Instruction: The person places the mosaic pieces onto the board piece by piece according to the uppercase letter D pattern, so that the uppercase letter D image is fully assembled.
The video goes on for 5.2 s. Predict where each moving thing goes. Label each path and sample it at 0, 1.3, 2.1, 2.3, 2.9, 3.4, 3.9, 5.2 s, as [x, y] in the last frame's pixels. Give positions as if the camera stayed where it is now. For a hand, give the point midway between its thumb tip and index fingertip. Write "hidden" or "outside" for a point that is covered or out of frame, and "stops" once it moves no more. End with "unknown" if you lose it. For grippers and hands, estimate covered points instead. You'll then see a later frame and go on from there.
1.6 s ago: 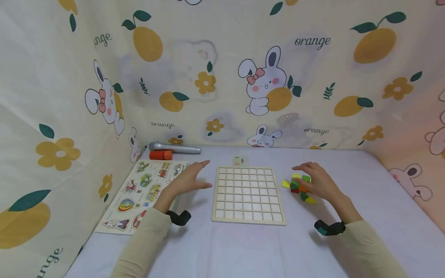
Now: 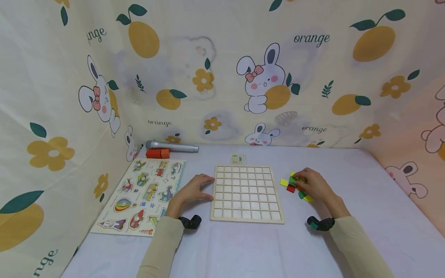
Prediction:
light green square tile: [293, 181] [263, 173] [229, 176] stops
right hand: [297, 181] [267, 173] [233, 176] [232, 176] [236, 172] [266, 169] [304, 169] [306, 174]

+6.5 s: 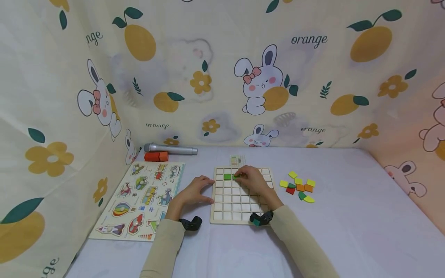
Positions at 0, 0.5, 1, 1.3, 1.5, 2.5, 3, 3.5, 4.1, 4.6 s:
yellow quarter-circle tile: [293, 175] [293, 175] [293, 175] [293, 175] [291, 174] [284, 172] [255, 174] [243, 179] stops
right hand: [239, 177] [240, 178] [260, 169] [285, 168] [292, 171] [287, 171] [260, 173] [246, 179] [247, 179] [262, 171]

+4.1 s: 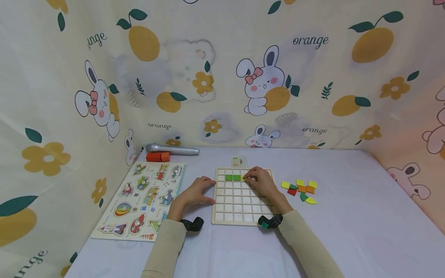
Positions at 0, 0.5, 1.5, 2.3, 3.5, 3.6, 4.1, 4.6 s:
dark green quarter-circle tile: [293, 187] [293, 187] [292, 187] [272, 179] [253, 185] stops
right hand: [248, 179] [264, 171] [296, 186] [277, 175] [255, 184] [255, 184] [270, 180] [292, 188]

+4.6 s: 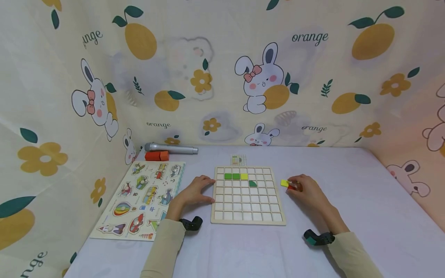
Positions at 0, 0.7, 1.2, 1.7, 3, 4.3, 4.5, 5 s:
red square tile: [291, 188] [292, 189] [265, 186] [254, 191] stops
dark green quarter-circle tile: [304, 196] [304, 196] [304, 196] [304, 196] hidden [294, 193] [278, 193] [256, 199]
right hand: [291, 186] [294, 190] [268, 187] [258, 192] [283, 187] [295, 194] [280, 196] [258, 201]

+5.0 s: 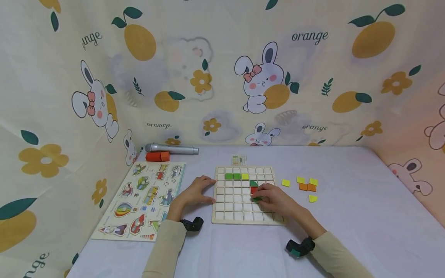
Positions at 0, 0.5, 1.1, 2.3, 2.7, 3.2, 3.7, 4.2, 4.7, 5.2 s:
yellow quarter-circle tile: [313, 198] [313, 198] [313, 198] [313, 198] [313, 198] [291, 194] [250, 203] [246, 207] stops
right hand: [259, 201] [262, 199] [260, 198] [312, 198] [314, 199] [293, 195] [253, 205] [250, 207] [251, 209] [256, 200]

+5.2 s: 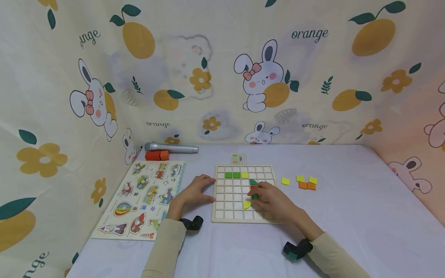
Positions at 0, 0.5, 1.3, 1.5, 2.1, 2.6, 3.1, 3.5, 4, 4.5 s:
orange square tile: [302, 185] [303, 186] [303, 186] [303, 187] [261, 194] [239, 205] stops
right hand: [256, 199] [294, 182] [305, 188] [305, 188] [264, 195] [241, 206] [241, 207] [252, 196] [295, 180] [313, 182]

